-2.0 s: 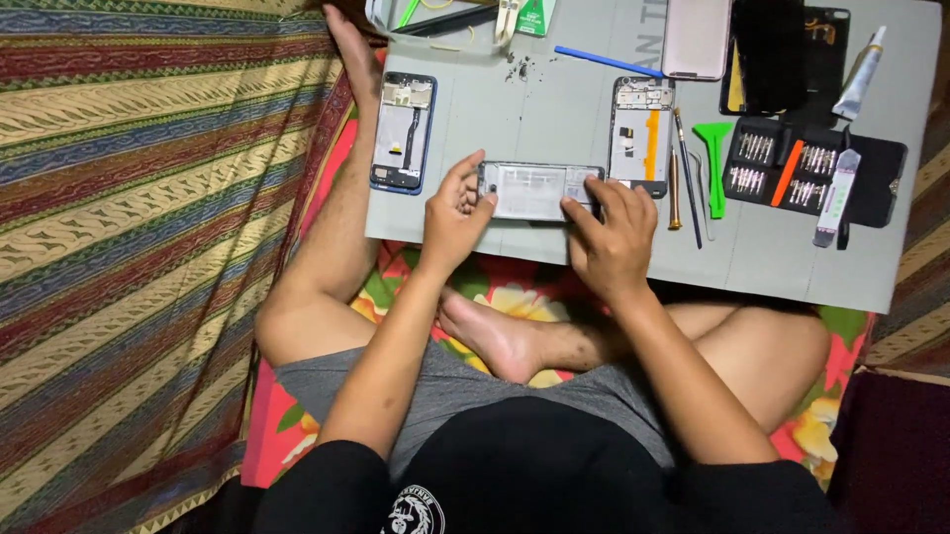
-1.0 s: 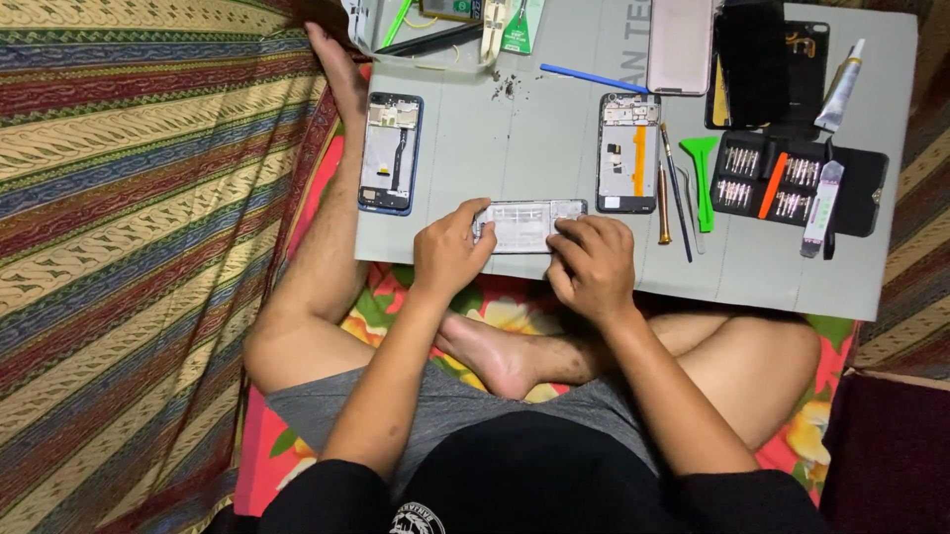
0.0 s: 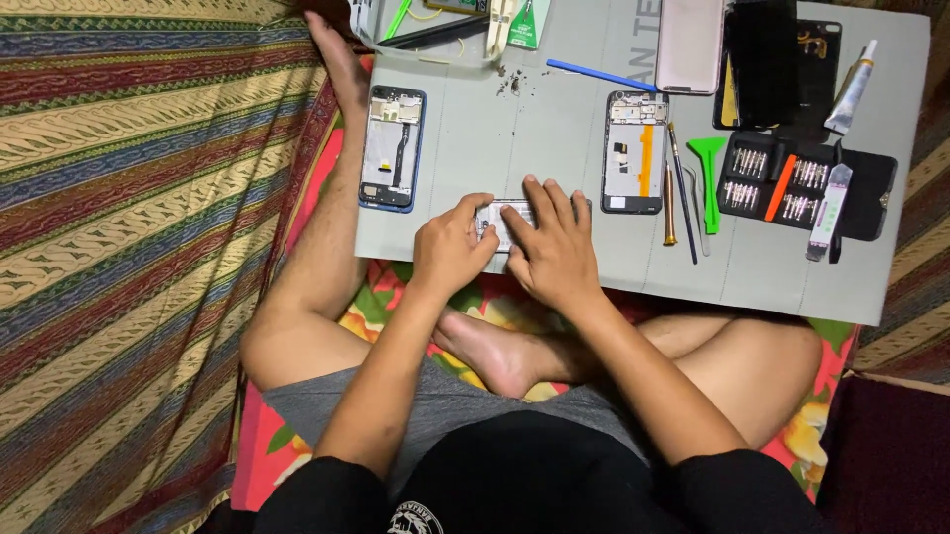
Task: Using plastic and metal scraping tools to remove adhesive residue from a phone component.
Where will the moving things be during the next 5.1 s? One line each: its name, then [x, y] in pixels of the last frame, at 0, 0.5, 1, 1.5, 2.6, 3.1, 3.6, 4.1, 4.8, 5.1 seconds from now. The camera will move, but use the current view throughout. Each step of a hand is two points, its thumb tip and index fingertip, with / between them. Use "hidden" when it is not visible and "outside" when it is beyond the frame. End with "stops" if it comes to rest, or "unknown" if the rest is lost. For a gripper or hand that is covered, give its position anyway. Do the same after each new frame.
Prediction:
metal tweezers: [698, 212] hidden hidden hidden hidden [506, 243] [520, 253] [520, 268] [538, 234] [536, 237]
green plastic pry tool: [711, 182] [711, 182] [711, 182] [707, 173] [690, 193] stops
left hand: [488, 232]/[488, 202] [497, 237]/[485, 208] [499, 235]/[489, 211] [501, 240]/[488, 207] [494, 242]/[485, 204] [487, 241]/[490, 231] [480, 231]/[482, 232] [486, 237]/[483, 236] [490, 232]/[480, 201] [492, 233]/[482, 201]
right hand: [514, 245]/[505, 208] [660, 201]/[664, 179] [680, 203]/[689, 195] [681, 195]/[690, 188] [535, 239]/[531, 227] [514, 250]/[508, 240] [508, 261]/[509, 244] [498, 254]/[501, 247] [519, 221]/[530, 226] [518, 223]/[528, 230]

